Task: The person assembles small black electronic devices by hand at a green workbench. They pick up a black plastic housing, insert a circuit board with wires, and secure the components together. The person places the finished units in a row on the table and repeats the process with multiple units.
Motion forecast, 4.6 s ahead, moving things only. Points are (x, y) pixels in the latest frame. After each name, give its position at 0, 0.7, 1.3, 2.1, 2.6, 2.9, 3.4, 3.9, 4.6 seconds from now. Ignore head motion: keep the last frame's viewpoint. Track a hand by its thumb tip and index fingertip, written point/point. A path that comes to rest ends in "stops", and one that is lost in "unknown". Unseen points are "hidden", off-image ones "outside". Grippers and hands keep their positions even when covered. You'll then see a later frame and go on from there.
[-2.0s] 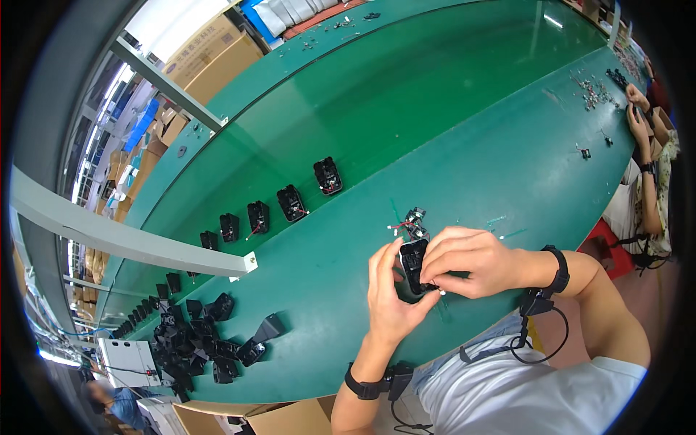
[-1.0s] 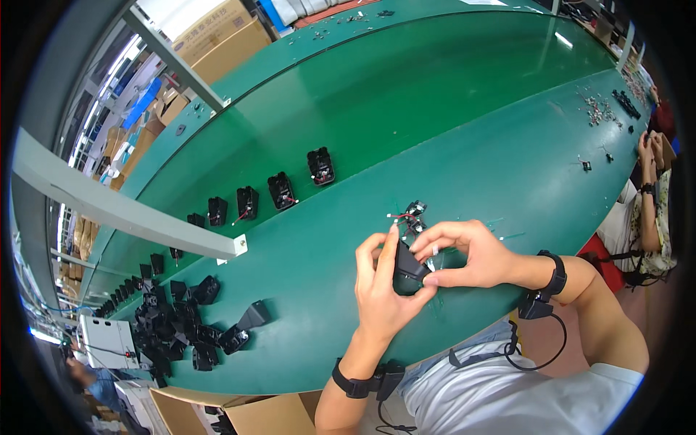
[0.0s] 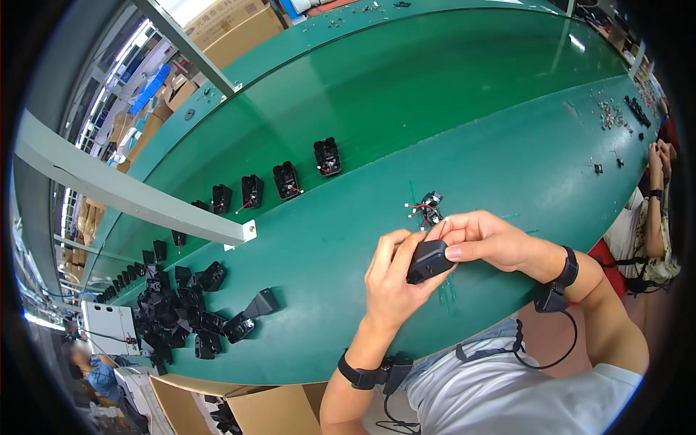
black plastic housing: (430, 261) (440, 261) (437, 263) (397, 199) (370, 136) stops
black plastic housing: (262, 303) (262, 303) (262, 303) (262, 303) (282, 303) (347, 264) (405, 234) (443, 248) (429, 230)
small circuit board with wires: hidden hidden hidden hidden hidden (433, 197) (449, 194) (441, 218) (456, 231)
left hand: (445, 262)/(422, 233) (450, 267)/(429, 235) (448, 267)/(428, 241) (360, 288)/(322, 251) (297, 298)/(277, 296) (363, 271)/(339, 265) (429, 247)/(395, 205) (457, 266)/(424, 211) (378, 238)/(425, 220)
right hand: (445, 253)/(431, 246) (453, 257)/(442, 264) (445, 253)/(438, 264) (415, 236)/(402, 211) (395, 147)/(384, 136) (443, 210)/(421, 195) (451, 203)/(444, 188) (449, 221)/(442, 210) (464, 234)/(458, 227)

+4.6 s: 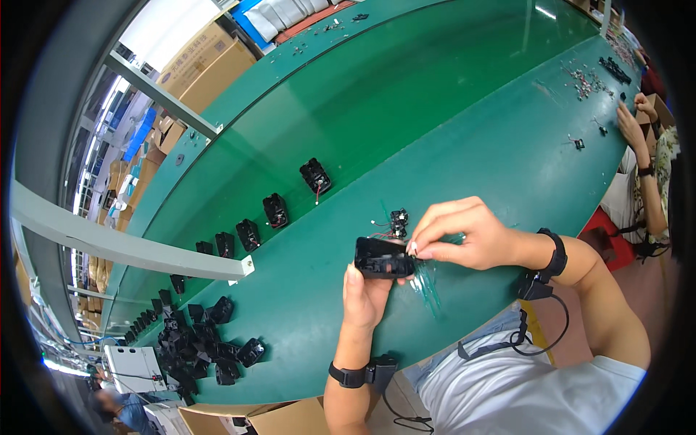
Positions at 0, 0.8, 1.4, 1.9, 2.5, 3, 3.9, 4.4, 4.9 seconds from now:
black plastic housing: (383, 258) (396, 259) (391, 261) (407, 261) (334, 164) (331, 165) (309, 180) stops
black plastic housing: (252, 351) (252, 351) (252, 351) (252, 351) (252, 351) (287, 339) (387, 256) (397, 260) (397, 261)
small circuit board with wires: (413, 252) (399, 270) hidden hidden hidden hidden hidden hidden hidden
small circuit board with wires: hidden hidden hidden hidden hidden hidden (416, 235) (410, 261) (406, 270)
left hand: (341, 269)/(391, 241) (353, 248)/(394, 237) (360, 245)/(393, 241) (375, 244)/(379, 265) (269, 347)/(240, 345) (305, 332)/(278, 325) (411, 271)/(365, 229) (422, 280)/(375, 236) (421, 274)/(375, 237)
right hand: (423, 254)/(414, 248) (418, 285)/(403, 266) (411, 285)/(392, 255) (413, 266)/(404, 248) (343, 188)/(336, 174) (344, 183)/(331, 167) (417, 241)/(406, 232) (416, 263)/(414, 255) (412, 272)/(413, 265)

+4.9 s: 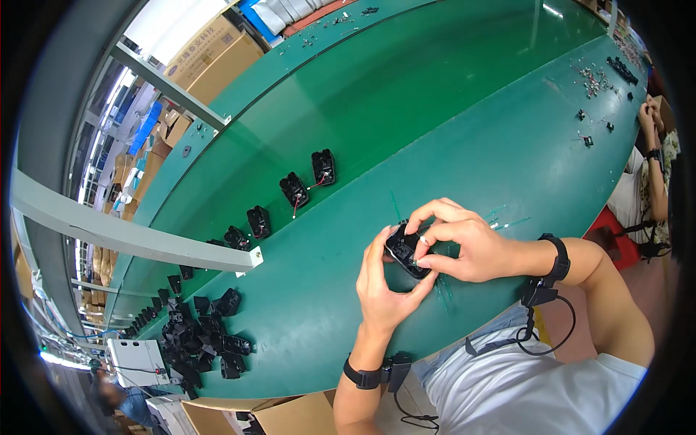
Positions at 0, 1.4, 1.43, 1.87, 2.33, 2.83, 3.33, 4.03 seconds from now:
black plastic housing: (409, 251) (397, 262) (395, 262) (374, 162) (361, 145) (334, 164) stops
black plastic housing: (237, 345) (237, 345) (237, 345) (237, 345) (247, 338) (270, 322) (397, 243) (429, 250)
small circuit board with wires: hidden hidden hidden hidden hidden (416, 231) (435, 208) (446, 201)
left hand: (432, 265)/(387, 226) (436, 268)/(387, 232) (436, 269)/(386, 234) (272, 306)/(249, 300) (271, 335)/(253, 331) (287, 316)/(271, 321) (421, 238)/(387, 208) (447, 255)/(428, 218)
right hand: (424, 263)/(425, 256) (425, 269)/(417, 249) (425, 268)/(418, 247) (386, 178)/(385, 155) (367, 162)/(363, 139) (422, 248)/(405, 230) (429, 211)/(440, 203) (447, 211)/(442, 198)

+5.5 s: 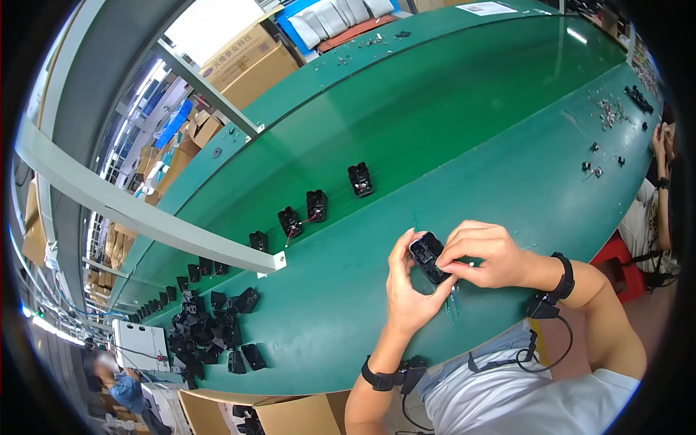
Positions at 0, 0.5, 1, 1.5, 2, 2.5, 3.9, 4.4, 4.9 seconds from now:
black plastic housing: (431, 258) (427, 268) (446, 262) (437, 257) (433, 284) (392, 164) (408, 160) stops
black plastic housing: (253, 357) (253, 357) (253, 357) (253, 357) (253, 357) (254, 355) (421, 257) (444, 263) (446, 258)
left hand: (454, 273)/(407, 228) (466, 269)/(427, 221) (473, 241)/(432, 207) (461, 255)/(421, 221) (481, 263)/(438, 223) (267, 350)/(238, 345) (441, 271)/(412, 227) (458, 281)/(445, 240) (465, 279)/(431, 232)
right hand: (446, 266)/(443, 262) (457, 257)/(453, 252) (481, 234)/(471, 218) (459, 247)/(444, 247) (471, 248)/(477, 250) (393, 184)/(398, 170) (460, 243)/(450, 224) (464, 240)/(446, 196) (460, 236)/(451, 204)

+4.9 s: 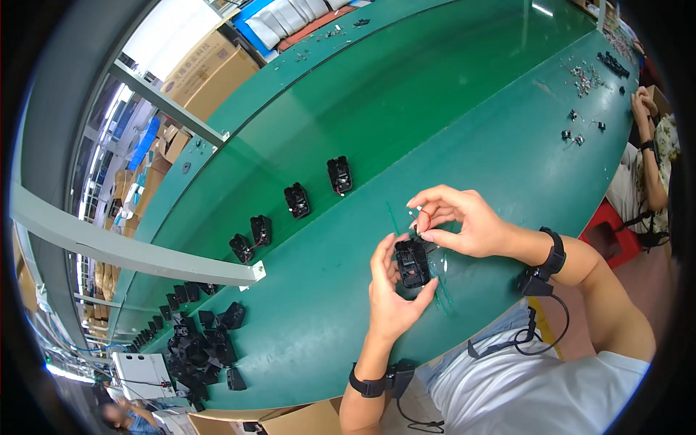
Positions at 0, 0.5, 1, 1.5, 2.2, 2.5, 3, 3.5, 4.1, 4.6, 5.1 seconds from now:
black plastic housing: (412, 263) (413, 265) (408, 262) (408, 267) (414, 266) (420, 263) (420, 264) (415, 273) (411, 282) (388, 244) (363, 153)
small circuit board with wires: (418, 234) (421, 256) (419, 276) (420, 277) (424, 280) (425, 279) (427, 277) hidden hidden hidden hidden
left hand: (437, 281)/(395, 235) (441, 281)/(390, 240) (437, 277)/(388, 243) (440, 278)/(389, 247) (447, 281)/(396, 244) (449, 283)/(400, 241) (453, 281)/(400, 241) (444, 279)/(397, 233) (450, 283)/(409, 244) (393, 272)/(345, 246) (210, 322)/(191, 330)
right hand: (425, 238)/(410, 206) (426, 258)/(417, 240) (427, 277)/(416, 264) (432, 279)/(427, 271) (427, 280)/(436, 265) (428, 279)/(430, 268) (435, 278)/(435, 270) (437, 292)/(428, 275) (427, 286)/(422, 290) (414, 257)/(409, 247) (374, 172)/(369, 154)

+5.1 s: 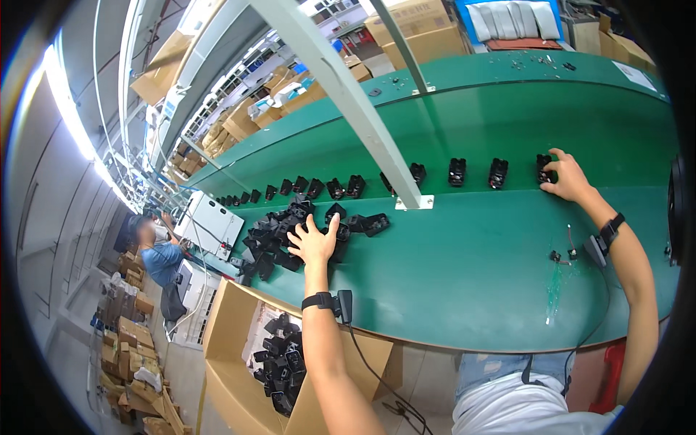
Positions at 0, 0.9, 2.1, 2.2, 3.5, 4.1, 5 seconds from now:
black plastic housing: hidden hidden hidden hidden hidden (432, 211) (572, 268)
bunch of black plastic housings: (332, 234) (322, 238) (355, 263) (358, 262) (469, 259) stops
small circuit board with wires: (572, 253) (572, 253) (572, 253) (572, 253) (572, 253) (575, 249) (597, 257)
left hand: (338, 219)/(307, 216) (315, 199)/(295, 190) (361, 242)/(340, 227) (364, 241)/(343, 226) (363, 220)/(376, 198) (440, 231)/(427, 198) (567, 268)/(569, 241)
right hand: (546, 188)/(549, 173) (342, 265)/(337, 232) (381, 287)/(369, 248) (385, 287)/(373, 247) (571, 226)/(569, 211) (572, 253)/(572, 251) (586, 277)/(589, 270)

